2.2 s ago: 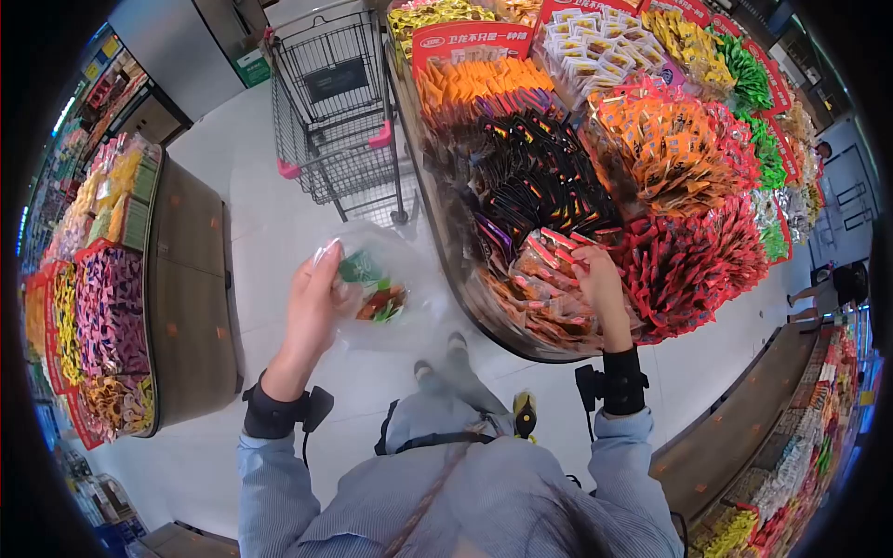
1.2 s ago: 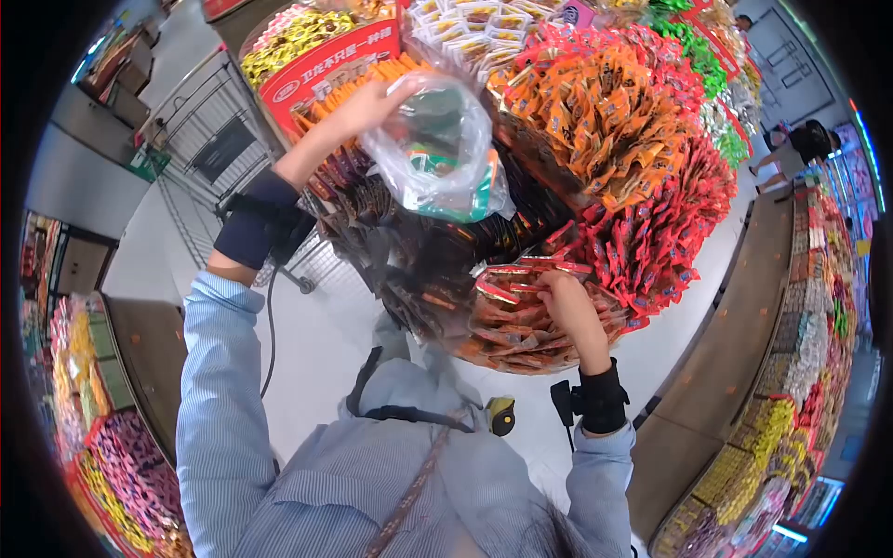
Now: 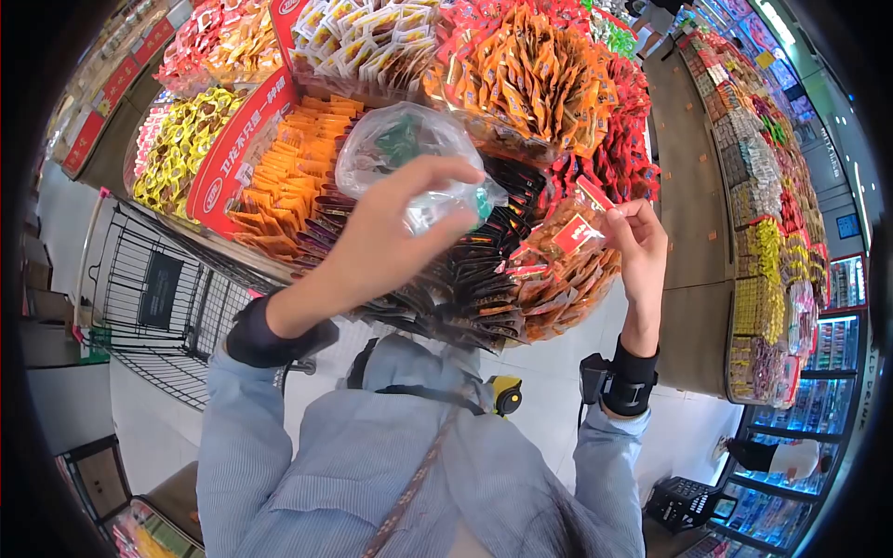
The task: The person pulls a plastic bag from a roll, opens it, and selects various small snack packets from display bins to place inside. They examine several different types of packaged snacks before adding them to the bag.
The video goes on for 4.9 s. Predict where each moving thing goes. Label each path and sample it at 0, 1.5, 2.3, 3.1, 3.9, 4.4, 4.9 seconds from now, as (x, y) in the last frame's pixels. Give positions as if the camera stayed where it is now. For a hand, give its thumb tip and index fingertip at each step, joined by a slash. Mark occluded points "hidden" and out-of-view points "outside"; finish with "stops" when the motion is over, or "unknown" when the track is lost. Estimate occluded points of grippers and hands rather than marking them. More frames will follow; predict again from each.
red-edged clear snack packet: (569, 230) (518, 289) (573, 232) (540, 248) (523, 260) (520, 258) (538, 221)
left hand: (466, 216)/(470, 177) (480, 309)/(480, 284) (521, 288)/(546, 279) (490, 273)/(499, 248) (476, 280)/(482, 262) (474, 281)/(480, 264) (469, 208)/(472, 188)
right hand: (614, 209)/(614, 215) (555, 247)/(552, 252) (604, 243)/(594, 221) (588, 233)/(564, 221) (571, 236)/(545, 232) (571, 234)/(541, 232) (582, 246)/(572, 223)

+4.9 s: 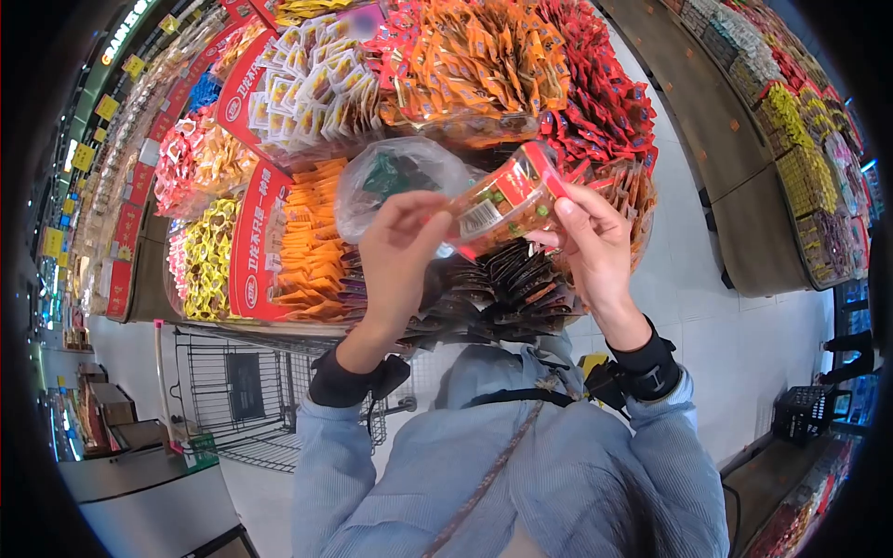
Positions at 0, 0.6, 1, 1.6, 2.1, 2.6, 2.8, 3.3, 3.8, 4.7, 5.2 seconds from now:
clear plastic bag: (399, 176) (399, 176) (399, 176) (399, 176) (399, 176) (408, 206) (399, 212) (401, 222) (371, 195) stops
red-edged clear snack packet: (505, 201) (508, 220) (506, 226) (506, 232) (346, 181) (399, 193) (420, 196) (432, 203) (421, 212) stops
orange dried tofu packet: hidden hidden hidden hidden hidden hidden hidden hidden hidden (458, 98) (406, 56)
left hand: (444, 217)/(440, 197) (466, 223)/(462, 196) (467, 233)/(463, 210) (470, 236)/(466, 213) (319, 206)/(308, 189) (380, 202)/(371, 183) (404, 213)/(398, 198) (412, 214)/(406, 192) (360, 146)/(357, 128) (464, 88)/(454, 94) (360, 51)/(356, 62)
right hand: (569, 202)/(549, 184) (533, 237)/(525, 203) (534, 239)/(524, 207) (534, 244)/(523, 211) (529, 226)/(521, 207) (451, 177)/(458, 157) (452, 181)/(451, 153) (462, 187)/(460, 164) (493, 171)/(501, 158) (538, 197)/(538, 183) (538, 180)/(532, 168)

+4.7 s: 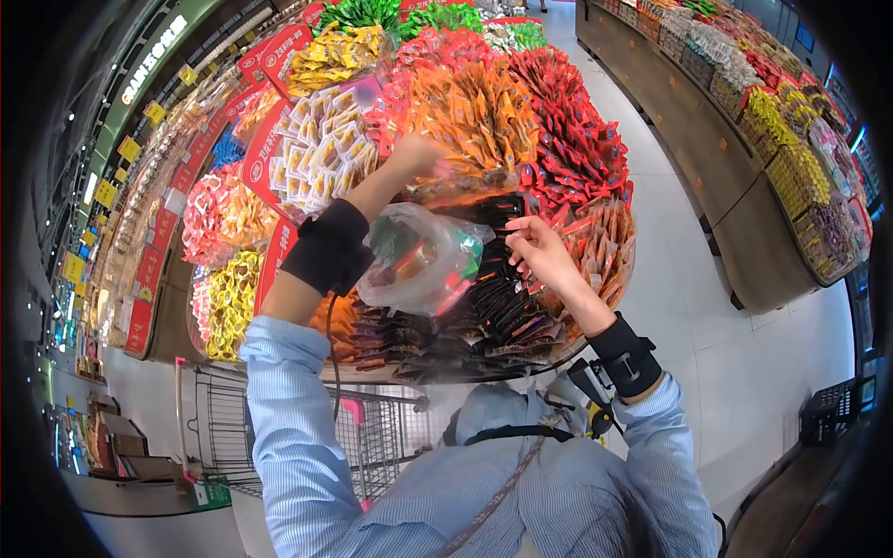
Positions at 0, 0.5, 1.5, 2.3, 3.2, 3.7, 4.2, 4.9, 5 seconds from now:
orange dried tofu packet: (444, 162) (388, 135) (442, 285) (449, 278) (463, 316) (448, 291) (448, 297) (433, 295) (377, 238)
left hand: (447, 153)/(441, 158) (353, 133)/(351, 142) (415, 257)/(416, 250) (424, 268)/(419, 258) (426, 270)/(432, 258) (418, 255)/(413, 254) (420, 262)/(417, 261) (407, 277)/(404, 258) (358, 241)/(352, 230)
right hand: (508, 240)/(510, 228) (504, 225)/(500, 216) (455, 298)/(447, 269) unknown

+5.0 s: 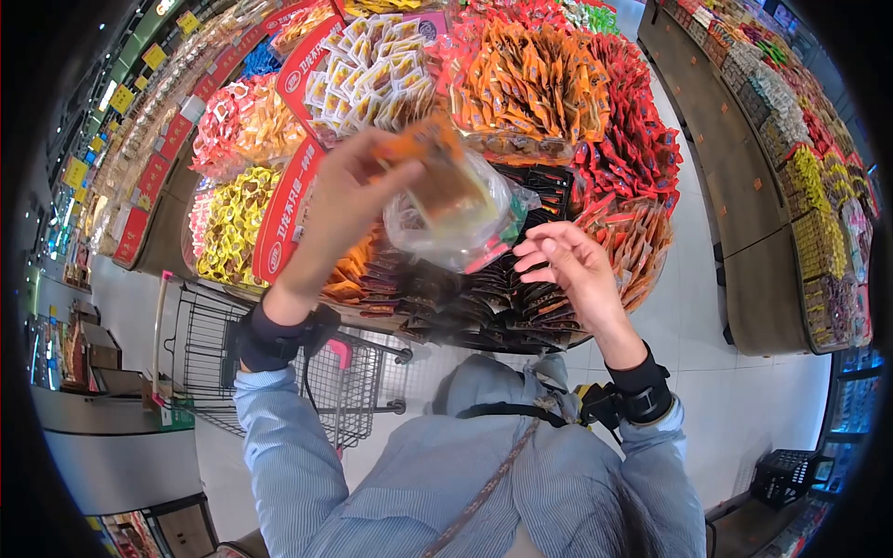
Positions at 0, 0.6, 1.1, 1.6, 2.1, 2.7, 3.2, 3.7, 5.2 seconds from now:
clear plastic bag: (455, 226) (455, 226) (455, 226) (450, 190) (475, 170) stops
orange dried tofu packet: (441, 174) (456, 208) (479, 180) stops
dark snack packet with silver back: hidden hidden hidden hidden hidden hidden (408, 231) (398, 235) (334, 261)
left hand: (421, 173)/(414, 158) (444, 209)/(437, 205) (401, 178)/(386, 167) (399, 172)/(403, 163) (427, 142)/(428, 139) (399, 232)/(394, 222) (415, 249)/(411, 241) (376, 243)/(370, 238) (321, 269)/(321, 247)
right hand: (548, 242)/(531, 233) (550, 245)/(536, 241) (539, 217)/(538, 207) (495, 163)/(493, 165) (522, 145)/(524, 149) (588, 217)/(580, 212) (561, 270)/(556, 258) (572, 295)/(565, 283) (363, 261)/(365, 247)

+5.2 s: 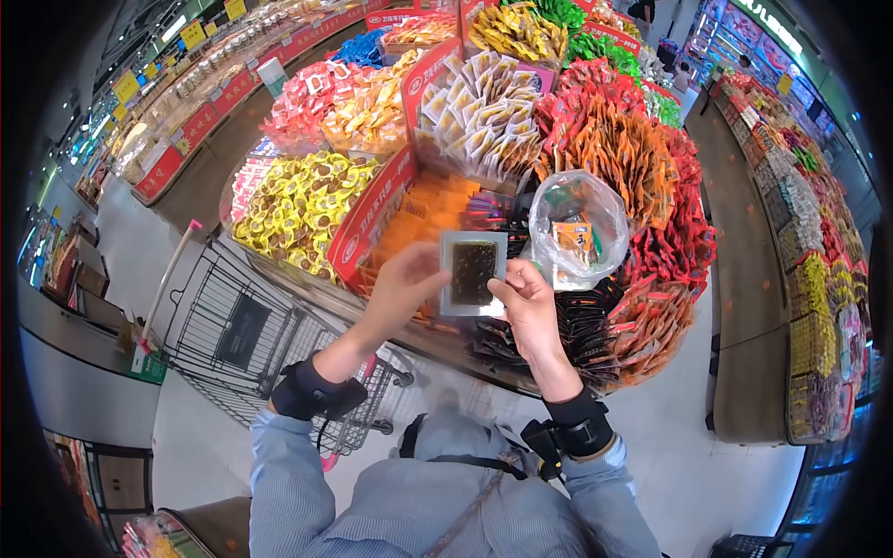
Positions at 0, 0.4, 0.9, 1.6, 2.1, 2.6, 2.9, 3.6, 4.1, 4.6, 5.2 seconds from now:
dark snack packet with silver back: (473, 273) (470, 263) (564, 196) (575, 244) (566, 256) stops
bunch of white snack packets: hidden hidden hidden hidden hidden hidden hidden hidden hidden (462, 142) (439, 146)
left hand: (449, 276)/(450, 257) (446, 262)/(448, 245) (549, 209)/(542, 195) (565, 242)/(574, 230) (469, 127)/(462, 123) (471, 136)/(466, 135) (470, 131)/(465, 130) (464, 130)/(459, 129) (463, 140)/(459, 133) (474, 154)/(470, 143) (416, 142)/(408, 140)
right hand: (492, 281)/(498, 269) (485, 269)/(491, 260) (621, 245)/(635, 232) (614, 237)/(624, 222) (617, 243)/(626, 231) (618, 244)/(628, 234) (629, 247)/(645, 232) (509, 262)/(513, 241) (502, 274)/(503, 258) (510, 275)/(511, 261) (499, 270)/(501, 256)

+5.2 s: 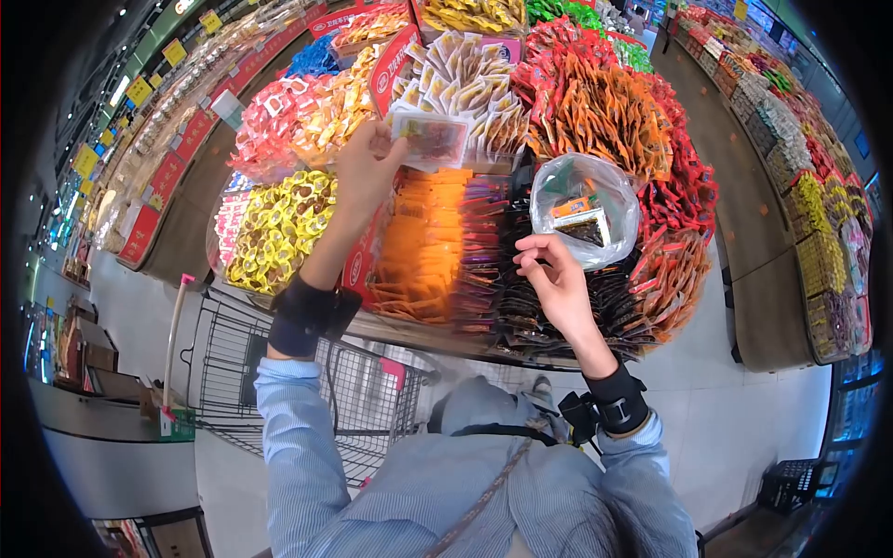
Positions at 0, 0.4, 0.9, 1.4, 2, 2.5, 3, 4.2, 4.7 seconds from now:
bunch of white snack packets: (430, 141) (455, 251) (477, 283) (606, 172) (574, 202) (579, 220) stops
left hand: (403, 142)/(394, 142) (422, 244)/(417, 237) (454, 281)/(448, 268) (429, 267)/(428, 259) (428, 275)/(427, 266) (451, 283)/(451, 272) (557, 219)/(540, 205) (445, 179)/(444, 172) (440, 227)/(440, 226)
right hand: (524, 261)/(522, 246) (507, 250)/(499, 227) (486, 293)/(488, 262) (619, 189)/(630, 164) (594, 206)/(586, 182) (588, 222)/(581, 197) (591, 231)/(584, 206) (572, 245)/(570, 227) (519, 281)/(518, 268)

